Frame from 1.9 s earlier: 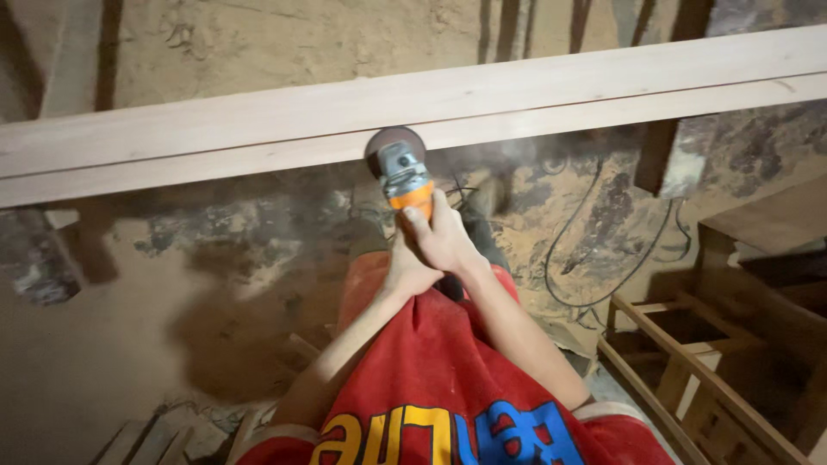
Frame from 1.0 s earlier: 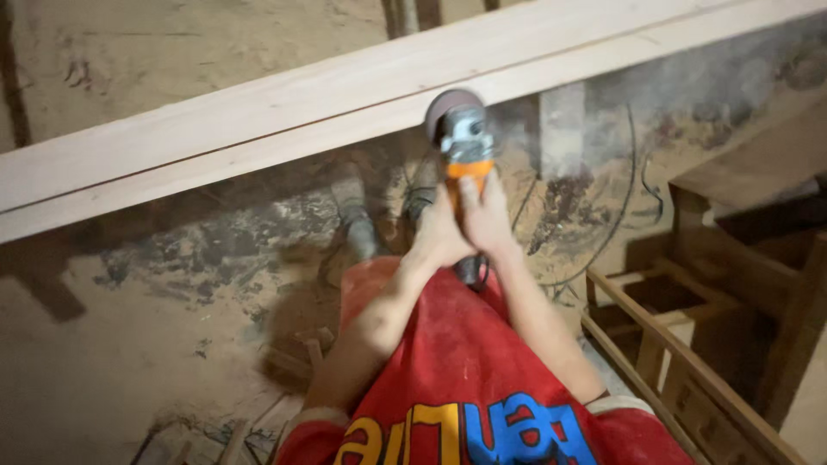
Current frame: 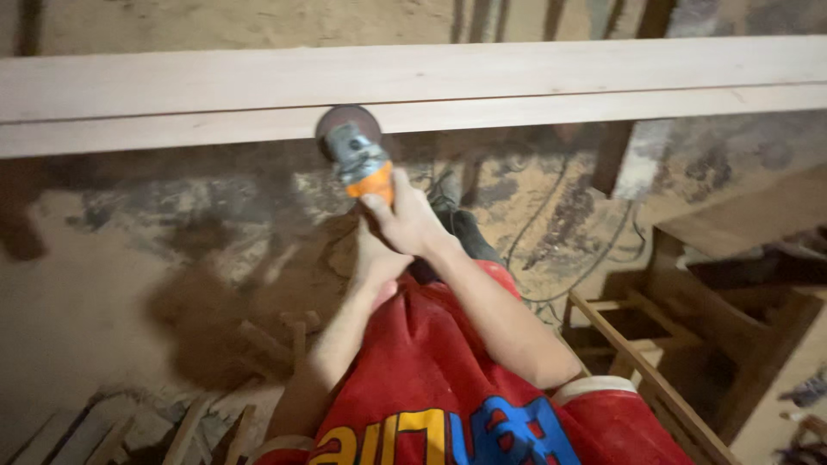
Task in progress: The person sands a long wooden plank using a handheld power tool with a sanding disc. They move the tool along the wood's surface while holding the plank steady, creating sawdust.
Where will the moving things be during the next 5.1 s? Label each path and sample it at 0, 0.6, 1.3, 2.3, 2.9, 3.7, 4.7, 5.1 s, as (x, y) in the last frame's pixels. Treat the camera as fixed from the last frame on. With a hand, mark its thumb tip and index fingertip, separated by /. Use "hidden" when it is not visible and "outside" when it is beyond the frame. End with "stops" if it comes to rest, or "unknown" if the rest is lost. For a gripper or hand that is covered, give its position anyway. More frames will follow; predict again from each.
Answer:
orange angle grinder with sanding disc: (368, 181) (562, 191) (650, 181) (489, 197) (572, 195) (633, 194) (667, 199) (761, 198)
left hand: (423, 231)/(392, 194) (580, 248)/(552, 198) (624, 252)/(612, 189) (535, 251)/(497, 210) (612, 259)/(583, 209) (640, 254)/(634, 217) (682, 254)/(676, 202) (715, 254)/(717, 213)
right hand: (369, 198)/(386, 177) (561, 200)/(564, 184) (645, 191)/(639, 181) (493, 212)/(501, 193) (571, 211)/(578, 194) (637, 204)/(635, 190) (664, 207)/(663, 196) (748, 206)/(742, 194)

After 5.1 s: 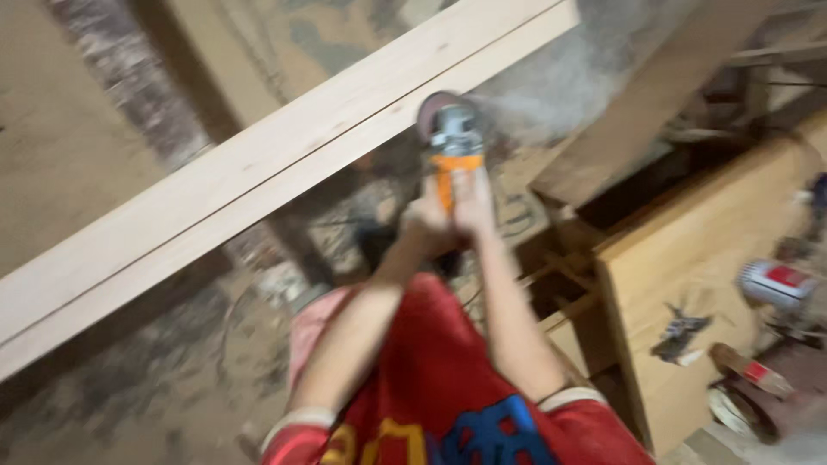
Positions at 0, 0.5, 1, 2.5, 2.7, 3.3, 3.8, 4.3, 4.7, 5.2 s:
orange angle grinder with sanding disc: (457, 161) (361, 229) (435, 180) (507, 255) (489, 263) (410, 284) (242, 288) (210, 272) (353, 210) (410, 185)
long pale wooden plank: (291, 165) (291, 165) (291, 165) (291, 165) (221, 170) (172, 220) (181, 203) stops
left hand: (454, 227)/(434, 192) (432, 246)/(413, 220) (480, 223)/(443, 188) (188, 173)/(225, 163) (101, 231)/(159, 208) outside/(7, 284) (285, 365)/(273, 341) (313, 314)/(289, 292) (408, 264)/(385, 231) (432, 261)/(402, 211)
right hand: (445, 177)/(444, 164) (386, 243)/(390, 242) (437, 198)/(437, 182) (482, 261)/(488, 241) (464, 278)/(471, 256) (392, 298)/(398, 264) (219, 321)/(237, 279) (181, 306)/(204, 275) (338, 225)/(362, 196) (380, 202)/(389, 187)

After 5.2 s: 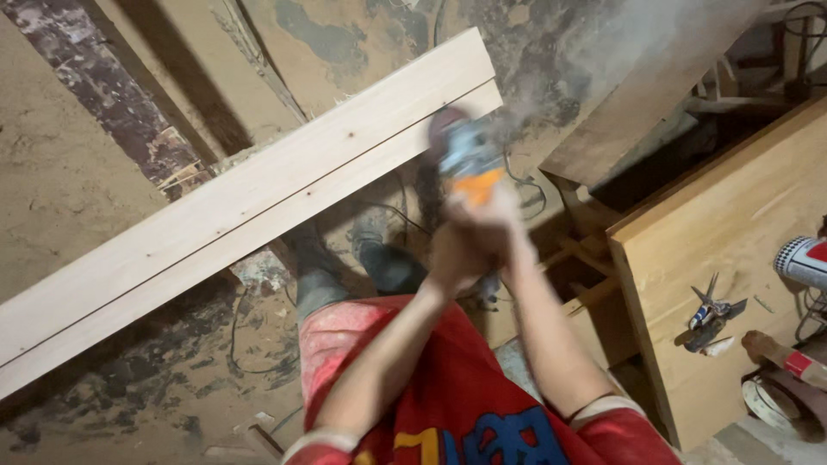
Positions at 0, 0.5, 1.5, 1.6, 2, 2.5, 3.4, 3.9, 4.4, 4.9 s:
orange angle grinder with sanding disc: (474, 182) (445, 194) (543, 133) (555, 139) (509, 226) (494, 255) (311, 360) (263, 346) (313, 352) (278, 342)
long pale wooden plank: (252, 203) (252, 203) (252, 203) (252, 203) (252, 203) (252, 203) (252, 203) (252, 203) (138, 203) (49, 189)
left hand: (494, 252)/(465, 205) (497, 255)/(462, 209) (548, 207)/(513, 155) (549, 210)/(519, 158) (467, 313)/(476, 270) (445, 325)/(455, 301) (265, 464)/(264, 421) (208, 463)/(205, 410) (28, 289)/outside outside
right hand: (448, 201)/(455, 185) (427, 207)/(437, 190) (531, 139)/(528, 132) (546, 141)/(541, 133) (514, 217)/(495, 223) (491, 248)/(495, 239) (333, 339)/(328, 317) (278, 333)/(279, 311) (302, 360)/(312, 330) (264, 353)/(277, 324)

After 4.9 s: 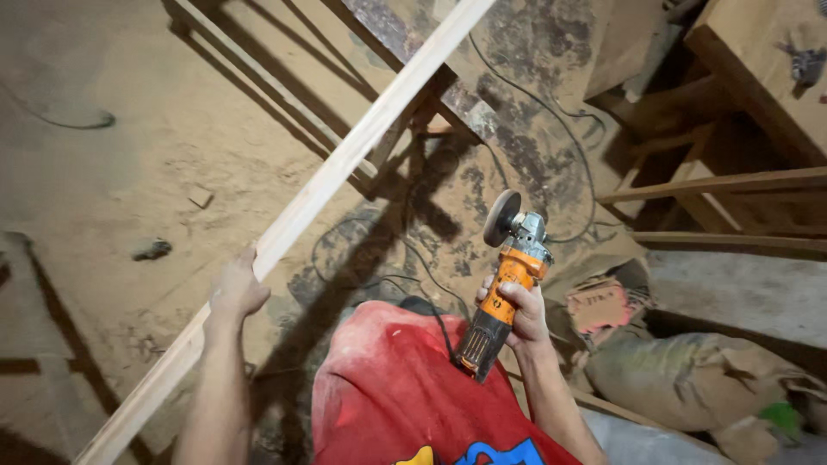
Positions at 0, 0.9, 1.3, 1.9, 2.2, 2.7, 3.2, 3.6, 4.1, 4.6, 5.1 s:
orange angle grinder with sanding disc: (512, 279) (509, 251) (525, 256) (377, 254) (223, 353) (83, 425) outside outside outside (73, 425) (149, 332)
long pale wooden plank: (269, 249) (182, 251) stops
left hand: (258, 286)/(251, 247) (459, 350)/(460, 312) (472, 360)/(477, 321) (408, 358)/(389, 340) (301, 449)/(295, 421) outside/(177, 464) outside outside outside outside/(81, 439) (186, 391)/(161, 350)
right hand: (505, 287)/(502, 267) (508, 259)/(494, 246) (518, 262)/(504, 247) (380, 278)/(366, 240) (229, 349)/(205, 337) (68, 431)/(98, 412) outside outside outside (65, 435)/(83, 437) (137, 330)/(149, 333)

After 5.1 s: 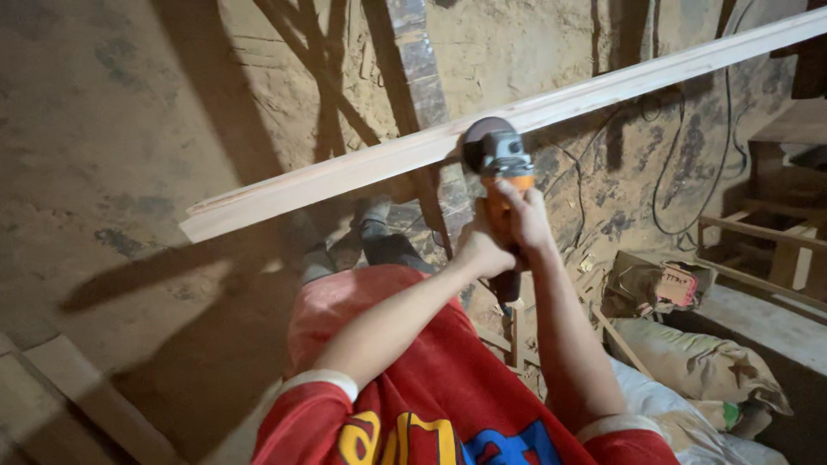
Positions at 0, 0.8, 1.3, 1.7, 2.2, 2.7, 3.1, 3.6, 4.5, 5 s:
orange angle grinder with sanding disc: (505, 189) (433, 197) (318, 212) (283, 231) (411, 194) (492, 149) (559, 117) (458, 136) (476, 147) (539, 134)
left hand: (523, 262)/(491, 207) (456, 268)/(417, 216) (371, 274)/(320, 235) (375, 275)/(324, 241) (461, 260)/(411, 209) (529, 219)/(501, 191) (561, 191)/(539, 155) (478, 216)/(445, 160) (510, 219)/(473, 170) (564, 210)/(527, 157)
right hand: (503, 181)/(492, 186) (424, 196)/(420, 206) (302, 221)/(305, 226) (271, 251)/(277, 228) (400, 202)/(404, 195) (485, 151)/(483, 154) (557, 113)/(545, 122) (451, 135)/(444, 145) (466, 145)/(466, 153) (533, 133)/(526, 140)

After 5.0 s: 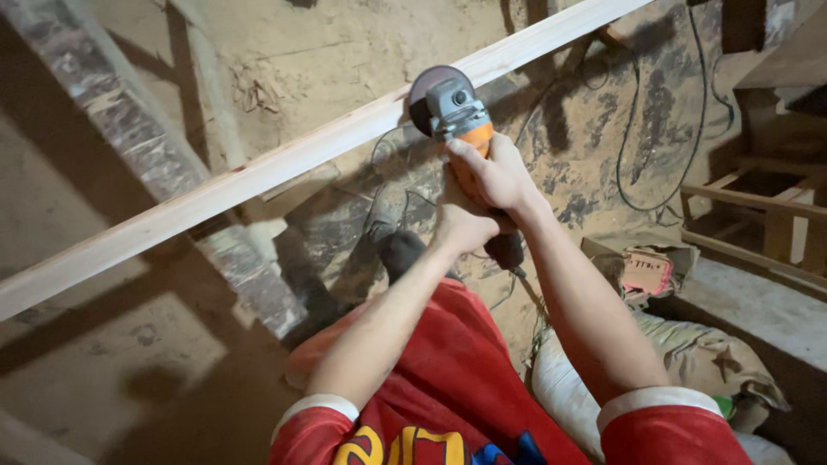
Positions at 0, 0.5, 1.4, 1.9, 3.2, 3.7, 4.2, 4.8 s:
orange angle grinder with sanding disc: (468, 141) (554, 134) (359, 217) (517, 174) (551, 141) (397, 206) (522, 193) (648, 146)
left hand: (514, 220)/(466, 166) (571, 216)/(539, 160) (436, 267)/(403, 223) (549, 245)/(517, 194) (577, 219)/(542, 158) (453, 259)/(434, 224) (556, 253)/(540, 216) (669, 212)/(650, 166)
right hand: (454, 145)/(456, 150) (545, 129)/(537, 149) (354, 231)/(370, 204) (510, 177)/(508, 172) (549, 142)/(542, 137) (401, 221)/(424, 194) (530, 201)/(536, 183) (658, 151)/(652, 141)

